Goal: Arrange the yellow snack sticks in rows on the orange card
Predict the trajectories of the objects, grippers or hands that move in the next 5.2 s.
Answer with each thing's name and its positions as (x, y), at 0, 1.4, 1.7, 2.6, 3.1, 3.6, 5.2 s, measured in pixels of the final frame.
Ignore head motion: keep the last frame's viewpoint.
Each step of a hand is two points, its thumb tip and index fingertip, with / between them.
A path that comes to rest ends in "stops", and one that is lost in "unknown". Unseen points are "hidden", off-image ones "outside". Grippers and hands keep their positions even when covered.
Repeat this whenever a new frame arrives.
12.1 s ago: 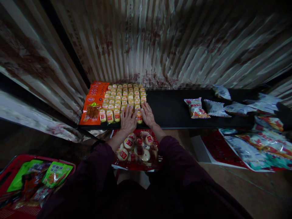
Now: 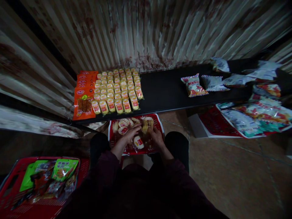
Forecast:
yellow wrapped snack with red label: (146, 127) (144, 129) (142, 130) (137, 137) (136, 138) (136, 136) (139, 134)
left hand: (140, 128)/(141, 125) (141, 135)/(141, 131) (141, 136)/(139, 130) (136, 136)/(136, 135) (132, 135)/(134, 136) (132, 132)/(132, 133) (137, 131)/(136, 130)
right hand: (149, 128)/(148, 127) (145, 134)/(146, 126) (143, 138)/(145, 125) (141, 139)/(140, 129) (142, 137)/(141, 131) (141, 138)/(141, 135) (143, 139)/(142, 134)

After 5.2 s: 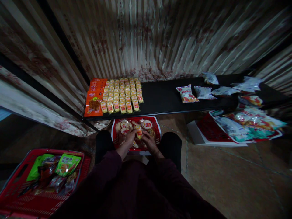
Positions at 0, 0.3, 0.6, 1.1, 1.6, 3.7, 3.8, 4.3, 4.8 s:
yellow wrapped snack with red label: (139, 132) (140, 130) (140, 129) (138, 129) (137, 131) (141, 131) (141, 131) (143, 128) (146, 126)
left hand: (137, 130)/(137, 130) (138, 133)/(137, 130) (138, 133)/(138, 130) (142, 133)/(140, 130) (139, 131)/(137, 129) (140, 133)/(138, 132) (140, 133)/(138, 132) (143, 134)/(141, 132) (143, 131)/(143, 128)
right hand: (142, 136)/(141, 132) (142, 135)/(142, 131) (143, 135)/(142, 130) (143, 135)/(141, 131) (143, 134)/(142, 132) (143, 134)/(143, 130) (144, 133)/(144, 130) (142, 133)/(143, 130) (146, 131)/(147, 127)

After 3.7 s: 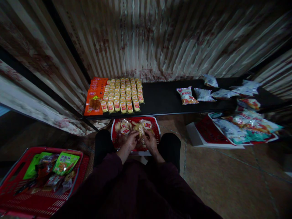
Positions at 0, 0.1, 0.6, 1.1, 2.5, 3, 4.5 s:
yellow wrapped snack with red label: (141, 131) (141, 131) (143, 128) (146, 126) (148, 112) (147, 107) (143, 101)
left hand: (140, 133)/(138, 132) (140, 133)/(137, 132) (142, 134)/(141, 132) (143, 131)/(143, 128) (145, 119)/(146, 115) (143, 116)/(146, 110) (145, 112)/(149, 105)
right hand: (143, 134)/(143, 130) (143, 134)/(144, 130) (142, 133)/(143, 130) (146, 131)/(146, 127) (150, 116)/(149, 114) (149, 111)/(148, 110) (145, 105)/(144, 103)

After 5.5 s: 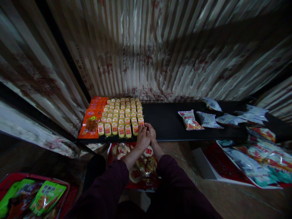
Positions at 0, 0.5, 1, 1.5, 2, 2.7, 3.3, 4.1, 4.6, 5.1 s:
left hand: (147, 132)/(149, 127) (148, 133)/(148, 127) (148, 132)/(148, 127) (147, 131)/(146, 127) (147, 132)/(147, 127) (146, 135)/(149, 131) (146, 139)/(149, 135) (143, 155)/(147, 152) (136, 160)/(139, 159) unknown
right hand: (145, 129)/(143, 125) (145, 130)/(144, 126) (145, 130)/(144, 126) (146, 130)/(143, 126) (146, 131)/(144, 127) (147, 132)/(145, 128) (148, 135)/(145, 130) (145, 152)/(142, 147) (140, 158)/(137, 155) (140, 161)/(138, 156)

